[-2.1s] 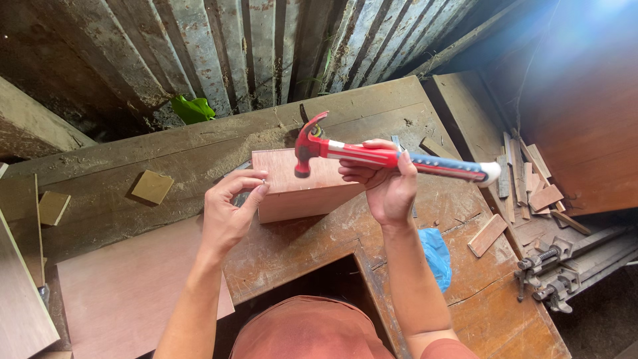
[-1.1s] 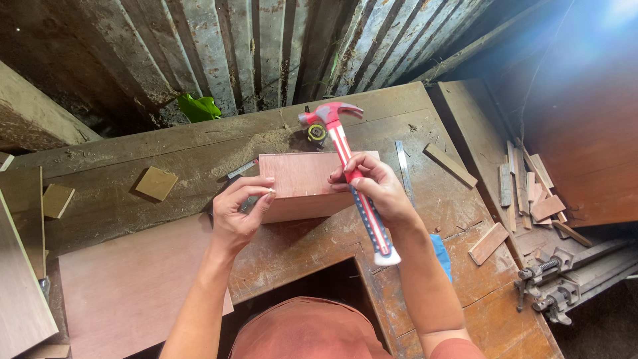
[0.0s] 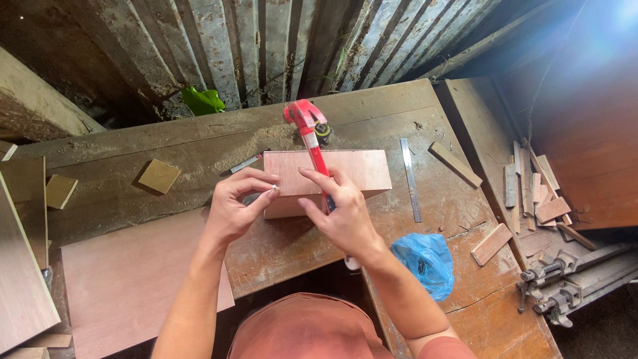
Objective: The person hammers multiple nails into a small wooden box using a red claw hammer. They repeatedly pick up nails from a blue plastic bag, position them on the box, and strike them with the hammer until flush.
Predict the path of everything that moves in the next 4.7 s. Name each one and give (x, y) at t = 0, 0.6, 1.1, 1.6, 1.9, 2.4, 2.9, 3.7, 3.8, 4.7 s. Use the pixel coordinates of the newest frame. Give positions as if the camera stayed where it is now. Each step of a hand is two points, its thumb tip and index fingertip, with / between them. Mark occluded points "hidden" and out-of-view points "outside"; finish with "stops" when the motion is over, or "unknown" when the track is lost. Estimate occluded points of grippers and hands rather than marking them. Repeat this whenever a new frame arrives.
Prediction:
red claw hammer: (322, 172) (311, 168) (307, 170) (309, 168) (309, 168) (357, 168) (413, 180) (335, 177) (333, 177) (325, 179)
small wooden box: (325, 181) (325, 181) (325, 181) (322, 178) (320, 179) (357, 176) (399, 180) (339, 177) (336, 176) (332, 178)
small metal nail: (274, 187) (275, 184) (272, 183) (241, 169) (261, 191) (315, 201) (367, 202) (291, 203) (289, 203) (278, 189)
left hand: (274, 194)/(276, 191) (272, 191)/(275, 187) (272, 189)/(274, 184) (244, 174)/(241, 171) (258, 191)/(263, 182) (314, 204)/(309, 193) (363, 205)/(361, 192) (298, 203)/(289, 195) (295, 204)/(286, 196) (275, 193)/(257, 174)
right hand: (303, 202)/(304, 168) (290, 198)/(295, 170) (288, 204)/(289, 170) (293, 196)/(293, 172) (292, 196)/(291, 172) (333, 200)/(338, 175) (379, 202)/(387, 182) (312, 201)/(313, 183) (309, 202)/(311, 184) (303, 203)/(304, 185)

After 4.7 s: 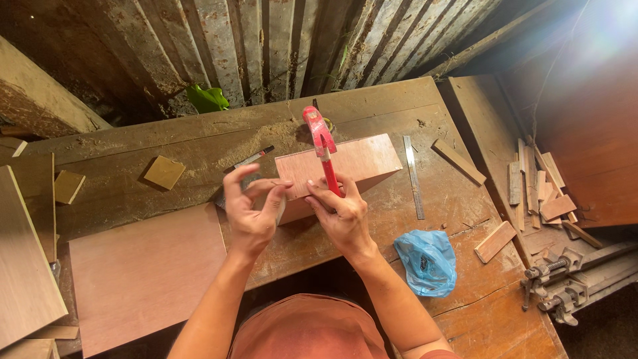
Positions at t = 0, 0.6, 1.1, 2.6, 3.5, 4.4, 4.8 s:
red claw hammer: (330, 176) (329, 176) (330, 178) (381, 203) (375, 205) (381, 206) (381, 205)
small metal nail: (283, 185) (292, 190) (298, 195) (298, 197) (297, 204) (299, 201) (302, 200)
left hand: (280, 190)/(262, 170) (293, 194)/(295, 189) (295, 199)/(299, 191) (297, 200)/(296, 196) (298, 205)/(298, 200) stops
right hand: (307, 199)/(309, 182) (307, 202)/(308, 184) (308, 201)/(309, 185) (369, 209)/(371, 191) (370, 213)/(368, 195) stops

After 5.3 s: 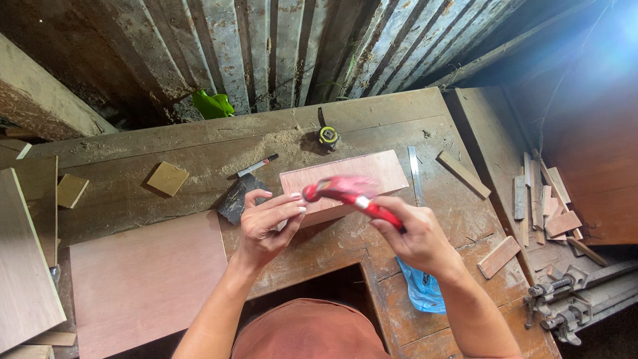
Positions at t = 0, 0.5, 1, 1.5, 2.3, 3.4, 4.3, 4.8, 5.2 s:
red claw hammer: (381, 212) (387, 205) (389, 209) (382, 207) (390, 207) (389, 205) (371, 208) (387, 205) (387, 194)
left hand: (303, 213)/(303, 212) (302, 219)/(271, 176) (300, 217)/(296, 208) (310, 233)/(277, 179) (303, 219)/(296, 177) (302, 217)/(294, 174) (303, 219)/(294, 175) (301, 218)/(293, 175) (298, 218)/(291, 175)
right hand: (373, 220)/(376, 200) (381, 212)/(384, 194) (380, 217)/(384, 200) (374, 212)/(376, 198) (381, 212)/(383, 193) (382, 210)/(384, 193) (364, 218)/(364, 198) (380, 214)/(382, 199) (382, 201)/(384, 190)

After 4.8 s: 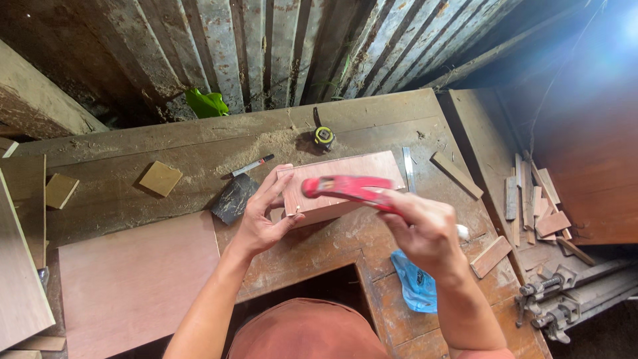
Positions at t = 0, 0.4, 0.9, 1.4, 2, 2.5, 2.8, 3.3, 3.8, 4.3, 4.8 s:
red claw hammer: (387, 204) (386, 194) (401, 202) (384, 189) (399, 217) (367, 218) (410, 240) (309, 169) (279, 167) (321, 177) (318, 192)
small wooden box: (339, 186) (337, 189) (338, 190) (336, 186) (336, 186) (336, 186) (336, 186) (341, 187) (343, 190) (349, 200) (349, 202)
left hand: (299, 216)/(292, 173) (296, 217)/(291, 173) (300, 219)/(292, 175) (292, 231)/(279, 170) (301, 243)/(289, 191) (295, 242)/(286, 233) (309, 243)/(305, 221) (293, 223)/(295, 177) (300, 229)/(301, 189) (303, 229)/(307, 204) (324, 234)/(307, 209)
right hand: (380, 213)/(382, 198) (382, 200)/(384, 189) (385, 205)/(386, 194) (375, 199)/(379, 185) (383, 226)/(390, 215) (367, 252)/(383, 232) (395, 251)/(372, 234) (303, 192)/(307, 187) (273, 190)/(281, 180) (306, 209)/(319, 207) (298, 229)/(308, 222)

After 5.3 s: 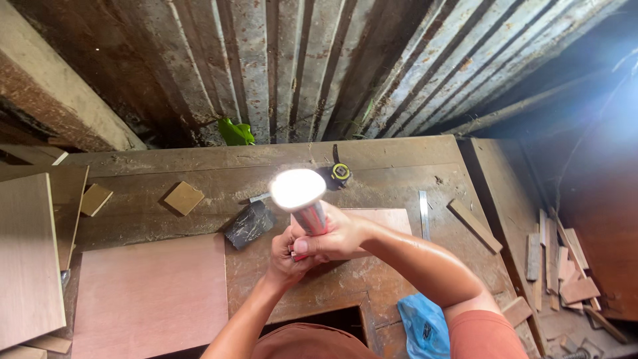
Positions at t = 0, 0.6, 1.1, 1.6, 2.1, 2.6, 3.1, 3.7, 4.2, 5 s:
red claw hammer: (311, 218) (358, 219) (361, 232) (394, 231) (435, 248) (425, 283) (424, 283) (407, 285) (419, 301) (453, 305)
small wooden box: (350, 233) (354, 235) (353, 238) (354, 230) (344, 226) (451, 260) stops
small metal nail: (300, 237) (300, 237) (310, 250) (311, 229) (344, 226) (357, 254) hidden hidden hidden hidden
left hand: (324, 255)/(313, 241) (328, 258)/(312, 240) (327, 256)/(315, 241) (326, 249)/(312, 232) (292, 241)/(281, 204) (333, 289)/(312, 274) (390, 296)/(392, 254) (401, 295)/(399, 288) (413, 309)/(408, 304) (442, 327)/(437, 319)
right hand: (296, 252)/(307, 246) (329, 240)/(348, 246) (331, 243)/(349, 249) (372, 229)/(373, 244) (416, 240)/(404, 259) (410, 270)/(400, 292) (416, 264)/(400, 279) (409, 301)/(409, 296) (430, 317)/(430, 309) (446, 321)/(447, 315)

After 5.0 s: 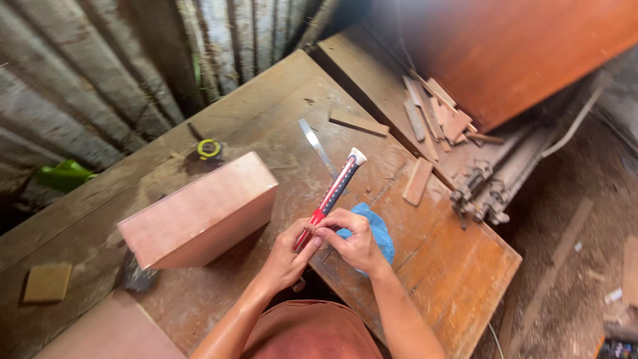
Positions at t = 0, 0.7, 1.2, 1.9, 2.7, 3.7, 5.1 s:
red claw hammer: (319, 214) (259, 229) (235, 259) (213, 216) (171, 213) (171, 209) (189, 212)
small metal nail: (311, 228) (247, 246) (232, 271) (123, 249) (149, 244) (146, 243) (150, 254)
left hand: (319, 240)/(315, 235) (262, 256)/(260, 256) (235, 283)/(233, 280) (124, 257)/(120, 252) (155, 252)/(150, 244) (143, 252)/(137, 238) (152, 259)/(145, 248)
right hand: (320, 232)/(319, 226) (252, 245)/(242, 238) (232, 270)/(244, 254) (217, 221)/(236, 206) (158, 250)/(165, 246) (159, 237)/(161, 229) (180, 239)/(176, 225)

